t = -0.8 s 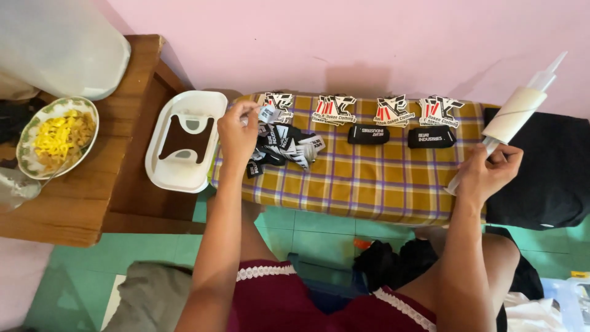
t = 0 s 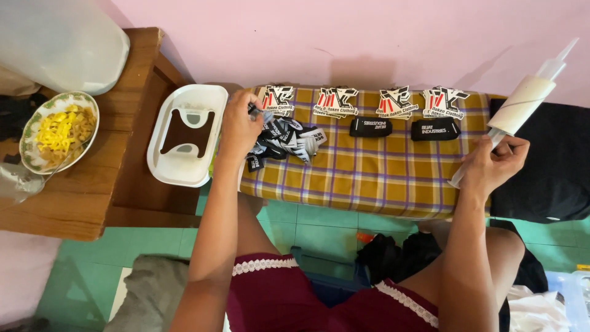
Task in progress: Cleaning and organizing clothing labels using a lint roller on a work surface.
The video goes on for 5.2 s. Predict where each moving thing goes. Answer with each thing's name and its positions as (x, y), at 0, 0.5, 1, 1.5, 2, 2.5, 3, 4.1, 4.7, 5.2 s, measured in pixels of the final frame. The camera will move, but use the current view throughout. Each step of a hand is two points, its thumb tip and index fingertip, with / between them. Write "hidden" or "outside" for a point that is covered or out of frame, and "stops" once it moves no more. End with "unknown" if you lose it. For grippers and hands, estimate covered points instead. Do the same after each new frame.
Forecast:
lint roller with clear handle: (521, 105) (522, 106) (516, 108) (388, 167) (377, 172) (389, 169) (375, 184) (514, 111) stops
black clothing label with white text: (254, 111) (354, 160) (356, 183) (357, 177) (353, 177) (358, 177) (352, 178) (362, 179) (371, 181) (375, 167)
left hand: (258, 113)/(258, 109) (346, 156)/(353, 160) (362, 199)/(358, 186) (350, 190)/(345, 189) (349, 186)/(345, 186) (349, 186)/(345, 186) (349, 186)/(344, 187) (366, 187)/(360, 175) (373, 186)/(371, 183) (381, 172)/(381, 163)
right hand: (489, 137)/(501, 144) (490, 136)/(500, 146) (488, 141)/(498, 144) (388, 199)/(395, 195) (386, 208)/(395, 197) (397, 211)/(405, 201) (386, 222)/(395, 213) (483, 148)/(497, 151) (479, 143)/(492, 146) (481, 142)/(492, 145)

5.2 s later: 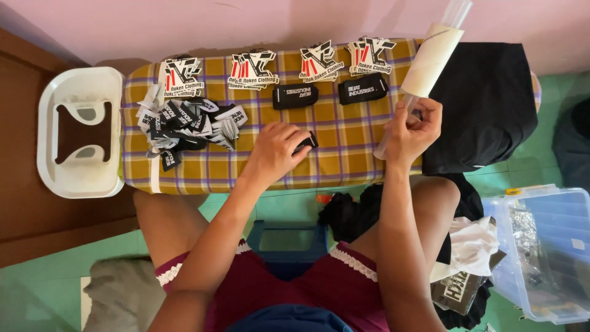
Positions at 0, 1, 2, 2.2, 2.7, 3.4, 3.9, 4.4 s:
black clothing label with white text: (304, 142) (324, 126) (370, 87) stops
folded black and white clothing label: hidden hidden hidden hidden hidden (166, 111) (235, 118) (320, 140)
left hand: (310, 148)/(308, 138) (327, 140)/(331, 113) (371, 105)/(373, 93) (369, 128)/(377, 91) (238, 129)/(236, 120) (157, 110)/(160, 106) (227, 112)/(230, 103) (311, 151)/(314, 150)

